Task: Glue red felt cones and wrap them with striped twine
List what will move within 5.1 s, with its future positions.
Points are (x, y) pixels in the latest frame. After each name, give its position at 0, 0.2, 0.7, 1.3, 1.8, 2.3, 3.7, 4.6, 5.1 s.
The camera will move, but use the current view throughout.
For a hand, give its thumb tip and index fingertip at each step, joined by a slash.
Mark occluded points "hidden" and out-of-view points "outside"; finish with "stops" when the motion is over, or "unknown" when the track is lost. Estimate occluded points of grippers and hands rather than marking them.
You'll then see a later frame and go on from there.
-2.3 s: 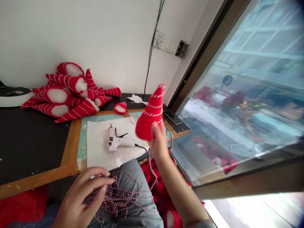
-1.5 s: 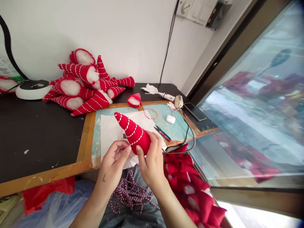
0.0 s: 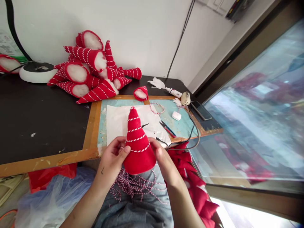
red felt cone with white stuffing: (137, 146) (142, 145) (149, 144) (147, 149) (141, 153) (144, 146) (141, 148) (151, 142) (153, 151)
red and white striped twine: (134, 185) (134, 184) (131, 184) (131, 188) (136, 192) (135, 189) hidden (133, 187) (133, 194)
left hand: (130, 145)/(129, 142) (133, 148)/(132, 142) (122, 160)/(120, 160) (119, 157)/(117, 160) (131, 152)/(135, 147) (133, 153)/(132, 145) unknown
right hand: (152, 147)/(141, 141) (144, 153)/(140, 139) (154, 151)/(147, 140) (160, 152)/(146, 141) (155, 149)/(144, 146) (147, 159)/(142, 143) (155, 172)/(152, 150) (155, 149)/(151, 137) (165, 159)/(145, 146)

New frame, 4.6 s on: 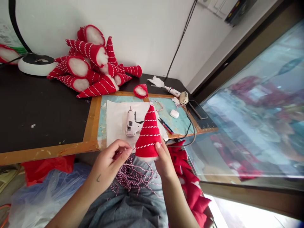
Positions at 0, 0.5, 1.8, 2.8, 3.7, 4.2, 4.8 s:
red felt cone with white stuffing: (149, 136) (151, 143) (153, 137) (140, 132) (105, 122) (102, 130) (104, 122)
red and white striped twine: (132, 176) (131, 181) (132, 181) (130, 173) (116, 154) (115, 158) (103, 162)
red and blue thread snips: (166, 125) (166, 125) (166, 125) (166, 125) (166, 125) (164, 122) (150, 123)
left hand: (130, 148)/(130, 147) (136, 149)/(136, 148) (143, 151)/(141, 151) (129, 143)/(126, 148) (85, 130)/(86, 141) (85, 129)/(85, 135) (94, 121)/(97, 128)
right hand: (154, 142)/(150, 131) (163, 150)/(144, 139) (148, 144)/(150, 133) (139, 139)/(136, 130) (97, 120)/(110, 127) (167, 127)/(168, 125) (158, 129)/(148, 129)

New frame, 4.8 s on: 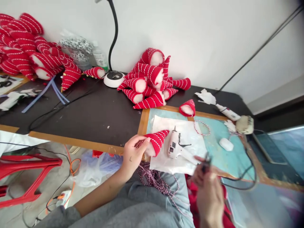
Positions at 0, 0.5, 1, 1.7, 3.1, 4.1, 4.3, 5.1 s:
red felt cone with white stuffing: (156, 141) (160, 142) (159, 144) (158, 143) (156, 142) (162, 143) (164, 142) (169, 148)
red and white striped twine: (153, 180) (155, 177) (156, 173) (169, 176) hidden (178, 183) stops
red and blue thread snips: (206, 164) (154, 156) (167, 166) (142, 156) hidden (206, 143) (214, 148) (214, 148)
left hand: (149, 139)/(149, 144) (152, 148)/(152, 150) (141, 145)/(143, 147) (139, 142)/(139, 144) (141, 146)/(139, 148) (152, 147)/(155, 148) (151, 146)/(152, 149) (169, 146)/(172, 142)
right hand: (212, 171)/(196, 160) (158, 153)/(154, 147) (162, 167)/(155, 164) (144, 155)/(139, 167) unknown

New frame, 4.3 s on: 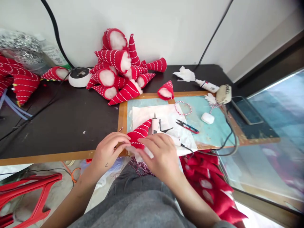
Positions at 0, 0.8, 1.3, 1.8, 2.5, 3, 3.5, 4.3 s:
red felt cone with white stuffing: (139, 134) (143, 139) (145, 142) (144, 148) (153, 158) (151, 143) (139, 135) (146, 130)
white hot glue gun: (156, 127) (156, 127) (156, 127) (156, 127) (156, 127) (156, 127) (159, 133) (161, 163)
left hand: (128, 142)/(129, 145) (143, 137)/(146, 133) (144, 134)/(143, 131) (149, 135)/(151, 134) (157, 138)/(154, 138) (145, 125)/(141, 124) (128, 122)/(126, 122) (133, 127)/(132, 127)
right hand: (139, 146)/(140, 142) (148, 136)/(144, 134) (152, 134)/(143, 131) (153, 140)/(144, 137) (160, 148)/(148, 143) (195, 129)/(191, 118) (165, 140)/(159, 129) (158, 168)/(154, 166)

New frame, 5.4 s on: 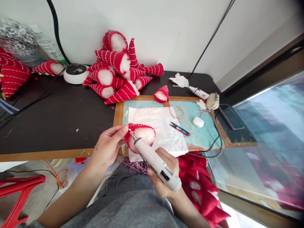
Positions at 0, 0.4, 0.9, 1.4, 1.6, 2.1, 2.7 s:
red felt cone with white stuffing: (141, 136) (141, 134) (142, 135) (142, 135) (139, 134) (137, 134) (130, 128)
white hot glue gun: (156, 163) (159, 161) (160, 164) (162, 165) (161, 163) (161, 164) (163, 131)
left hand: (131, 127)/(127, 127) (131, 127)/(127, 127) (133, 128)/(129, 128) (132, 129)/(129, 127) (131, 129)/(128, 127) (129, 129)/(127, 126) (127, 141)/(131, 140)
right hand: (147, 167)/(150, 172) (149, 165)/(150, 170) (149, 166)/(150, 170) (150, 165)/(149, 170) (149, 163)/(150, 169) (150, 163)/(153, 169) (173, 141)/(168, 134)

